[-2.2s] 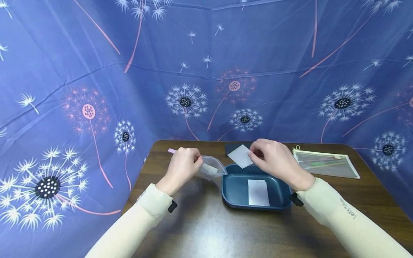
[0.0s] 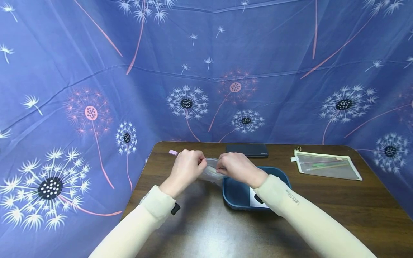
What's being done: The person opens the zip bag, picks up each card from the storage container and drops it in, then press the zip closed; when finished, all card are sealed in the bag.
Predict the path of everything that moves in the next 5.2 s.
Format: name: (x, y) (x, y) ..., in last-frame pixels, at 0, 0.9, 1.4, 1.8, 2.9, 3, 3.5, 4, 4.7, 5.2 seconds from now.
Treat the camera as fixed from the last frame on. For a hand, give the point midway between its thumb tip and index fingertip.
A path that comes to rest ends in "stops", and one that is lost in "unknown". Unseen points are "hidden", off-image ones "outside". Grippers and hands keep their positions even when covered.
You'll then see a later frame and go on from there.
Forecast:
white card: (257, 197) (257, 197) (257, 197) (257, 197) (260, 193) (260, 193) (261, 192) (261, 189) (254, 167) (234, 157)
right hand: (221, 173) (223, 165) (243, 164) (256, 175) (262, 190) (262, 189) (265, 186) (266, 184) (265, 163) (248, 156)

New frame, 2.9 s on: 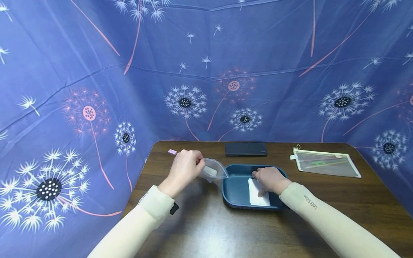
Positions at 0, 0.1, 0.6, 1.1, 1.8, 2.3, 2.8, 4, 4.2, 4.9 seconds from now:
white card: (259, 192) (259, 192) (259, 190) (260, 188) (253, 166) (231, 157) (217, 169) hidden hidden hidden
right hand: (261, 188) (261, 188) (264, 184) (265, 182) (264, 161) (246, 155) (231, 165) (222, 170) (226, 164) (255, 174)

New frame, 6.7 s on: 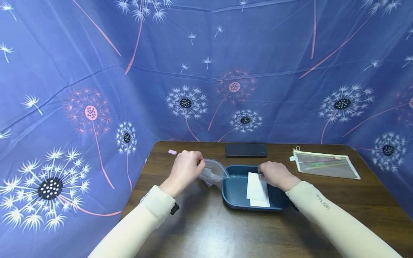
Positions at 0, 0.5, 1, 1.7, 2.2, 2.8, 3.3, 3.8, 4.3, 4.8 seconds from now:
white card: (256, 186) (258, 177) (245, 160) (222, 163) (213, 171) hidden hidden hidden hidden hidden
right hand: (266, 178) (267, 172) (258, 157) (235, 159) (223, 173) (220, 175) (220, 174) (226, 168) (247, 169) (258, 181)

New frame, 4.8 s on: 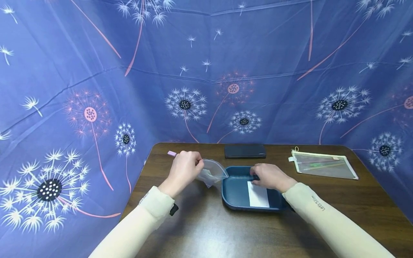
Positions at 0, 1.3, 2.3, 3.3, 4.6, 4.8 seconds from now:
white card: (258, 194) (259, 193) (261, 189) (245, 161) (212, 172) hidden
right hand: (257, 181) (260, 189) (268, 180) (258, 158) (219, 171) (218, 172)

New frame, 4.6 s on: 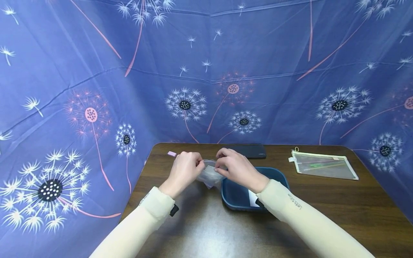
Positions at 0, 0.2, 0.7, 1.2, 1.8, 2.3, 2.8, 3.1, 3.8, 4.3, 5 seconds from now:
white card: (255, 199) (255, 199) (255, 199) (255, 199) (255, 199) (255, 199) (256, 194) (256, 194) (257, 191) (255, 186) (238, 156)
right hand: (219, 172) (217, 172) (217, 170) (228, 163) (252, 169) (260, 184) (261, 192) (261, 191) (265, 184) (265, 179) (254, 153)

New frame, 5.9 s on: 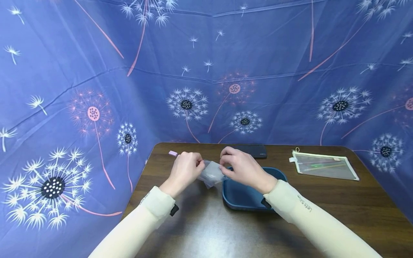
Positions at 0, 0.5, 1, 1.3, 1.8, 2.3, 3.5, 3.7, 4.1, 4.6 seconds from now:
clear zip bag: (209, 175) (209, 175) (209, 175) (208, 174) (205, 174) (201, 175) (194, 180) stops
left hand: (204, 164) (205, 163) (204, 164) (203, 164) (200, 163) (194, 165) (190, 171) stops
right hand: (225, 170) (216, 173) (215, 172) (217, 165) (215, 171) (213, 167) (192, 170) (192, 171) (194, 171) (201, 169)

